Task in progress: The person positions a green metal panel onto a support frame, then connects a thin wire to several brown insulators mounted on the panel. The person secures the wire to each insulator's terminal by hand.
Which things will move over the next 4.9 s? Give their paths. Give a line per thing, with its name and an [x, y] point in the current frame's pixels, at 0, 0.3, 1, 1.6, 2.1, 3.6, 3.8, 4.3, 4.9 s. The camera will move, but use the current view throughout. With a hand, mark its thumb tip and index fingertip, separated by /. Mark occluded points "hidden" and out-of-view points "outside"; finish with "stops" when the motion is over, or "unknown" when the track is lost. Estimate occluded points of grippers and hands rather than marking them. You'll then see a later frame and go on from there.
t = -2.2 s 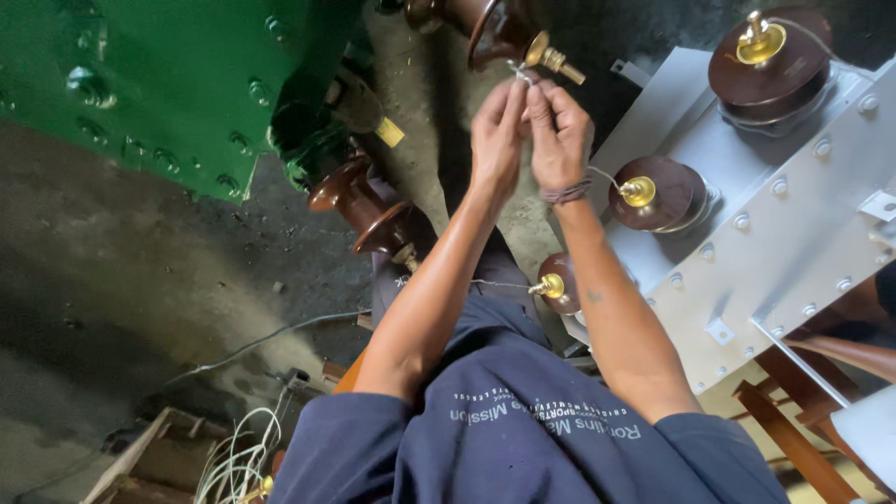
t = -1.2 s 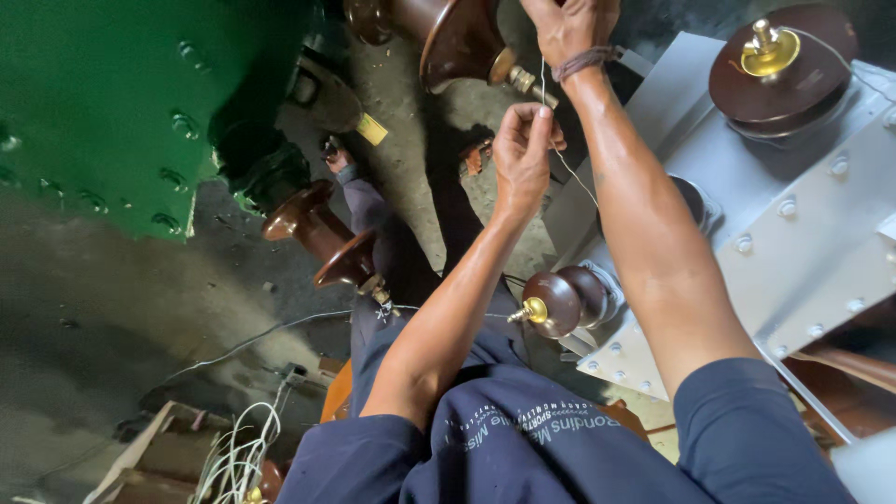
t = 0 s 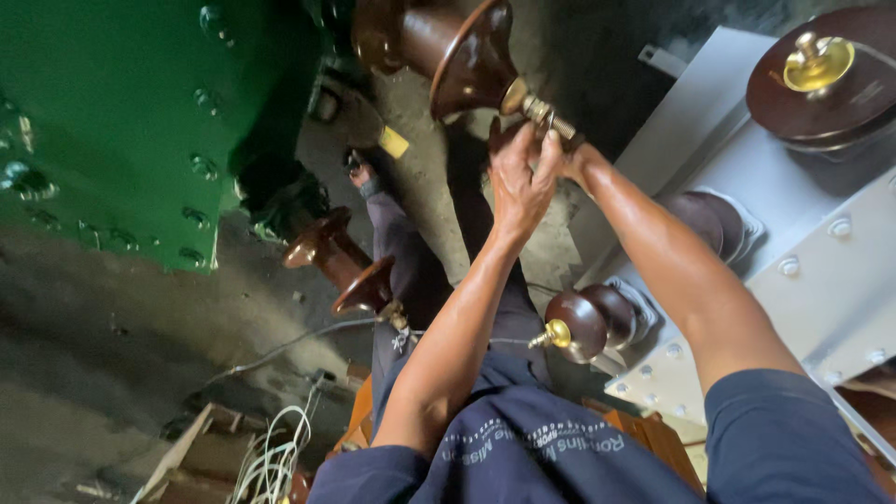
thin silver wire: [550, 126] [593, 197] [586, 205] [576, 211] [581, 219] [581, 195] [590, 204] [599, 215] [604, 224]
left hand: [551, 133]/[538, 127] [550, 131]/[546, 140] [554, 122]/[553, 136] [564, 114]/[563, 116] [555, 119]/[569, 127] [536, 137]/[543, 126] [523, 145]/[534, 140] [582, 101]/[573, 97] [509, 139]/[555, 117]
right hand: [509, 140]/[520, 142] [524, 145]/[531, 146] [528, 122]/[525, 120] [574, 101]/[592, 103] [516, 192]/[507, 179] [515, 131]/[514, 120] [534, 147]/[547, 136] [567, 122]/[606, 103] [531, 98]/[535, 91]

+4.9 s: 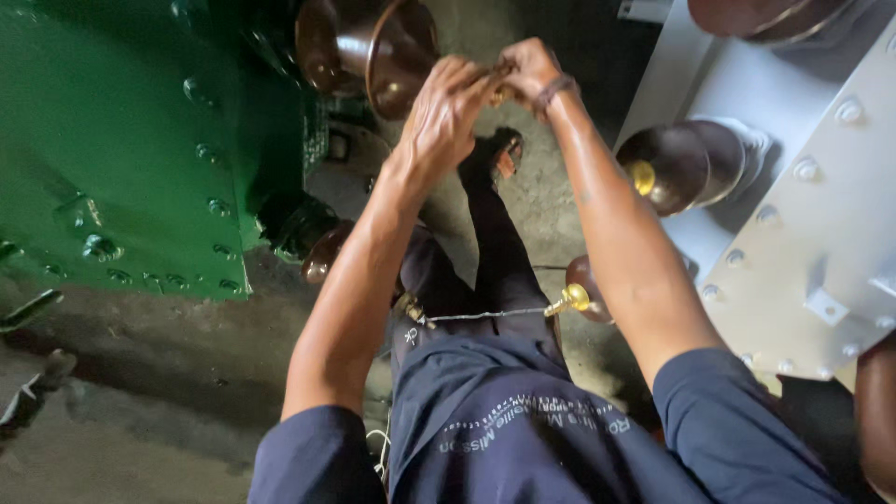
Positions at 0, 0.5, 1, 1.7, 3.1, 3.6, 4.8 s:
thin silver wire: [544, 146] [553, 154] [553, 154] [537, 141] [468, 143] stops
left hand: [464, 111]/[496, 78] [487, 92]/[504, 73] [455, 97]/[492, 69] [487, 78]/[477, 55] [295, 335]/[296, 326] [236, 366]/[244, 359] outside
right hand: [486, 73]/[488, 65] [476, 158]/[485, 151] [474, 107]/[466, 107] [544, 185]/[544, 193] [328, 296]/[345, 290] [39, 283]/[38, 253] [95, 218]/[135, 229]

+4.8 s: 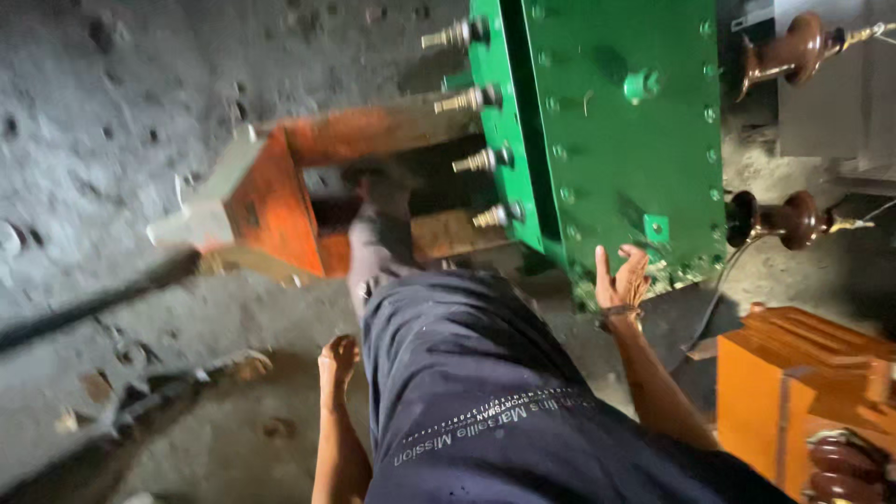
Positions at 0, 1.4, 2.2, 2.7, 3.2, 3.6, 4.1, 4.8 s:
left hand: [352, 331]/[356, 331] outside outside outside unknown
right hand: [595, 248]/[620, 244] [537, 22]/[548, 73] outside outside outside outside outside outside

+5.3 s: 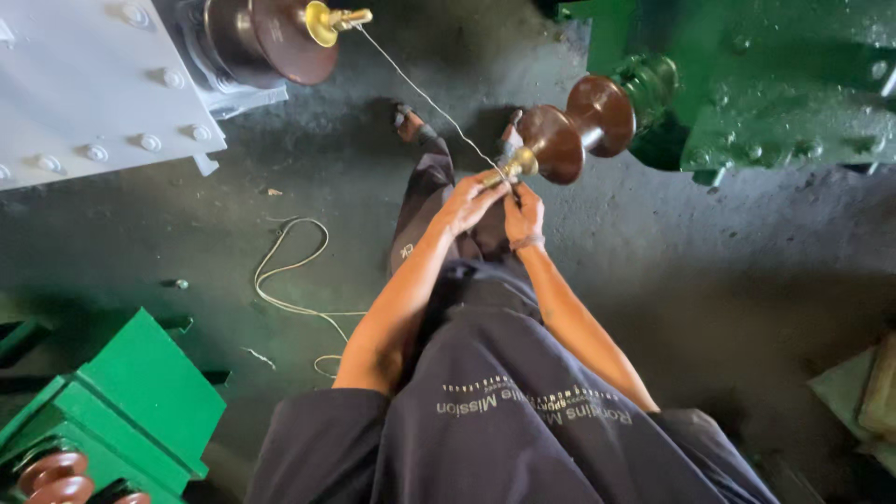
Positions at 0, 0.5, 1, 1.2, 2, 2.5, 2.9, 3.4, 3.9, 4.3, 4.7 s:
thin silver wire: [431, 102] [441, 100] [442, 100] [432, 98] [462, 97] [419, 59] [402, 68] [391, 65] [394, 58] stops
left hand: [504, 189]/[509, 178] [503, 182]/[510, 174] [489, 165]/[484, 166] [478, 171]/[479, 171] [489, 163]/[476, 159] [503, 150]/[486, 153] [485, 153]/[469, 157] [459, 148]/[454, 150] [465, 142]/[460, 146] [477, 129]/[474, 146] [475, 118]/[477, 134]
right hand: [507, 189]/[507, 186] [511, 200]/[516, 195] [565, 232]/[569, 232] [585, 225]/[588, 224] [561, 166]/[571, 152] [636, 183]/[648, 175] [617, 173]/[629, 166] [641, 171]/[653, 165] [641, 181]/[653, 177] [648, 177]/[659, 174] [651, 179]/[661, 178]

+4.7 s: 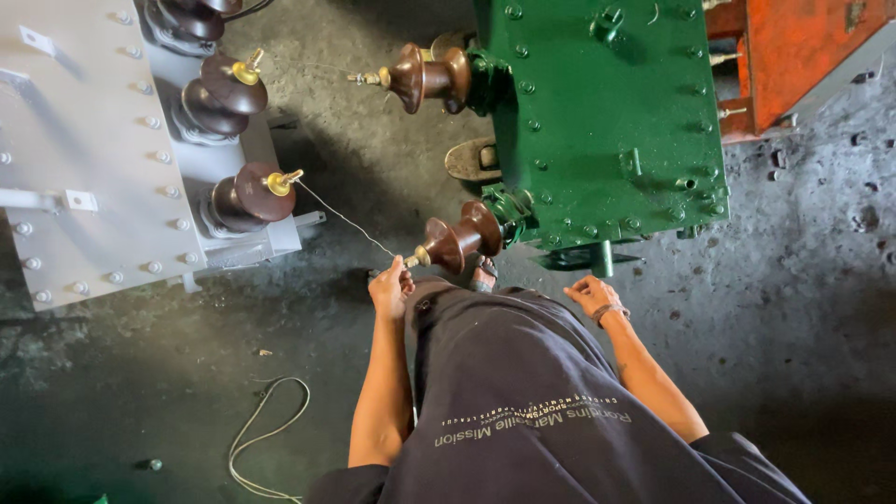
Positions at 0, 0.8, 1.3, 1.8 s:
left hand: [399, 251]/[404, 263] [402, 245]/[403, 258] [402, 323]/[396, 331] [411, 359]/[409, 349]
right hand: [561, 288]/[574, 289] [560, 272]/[574, 267] [551, 243]/[580, 203] [544, 247]/[574, 210]

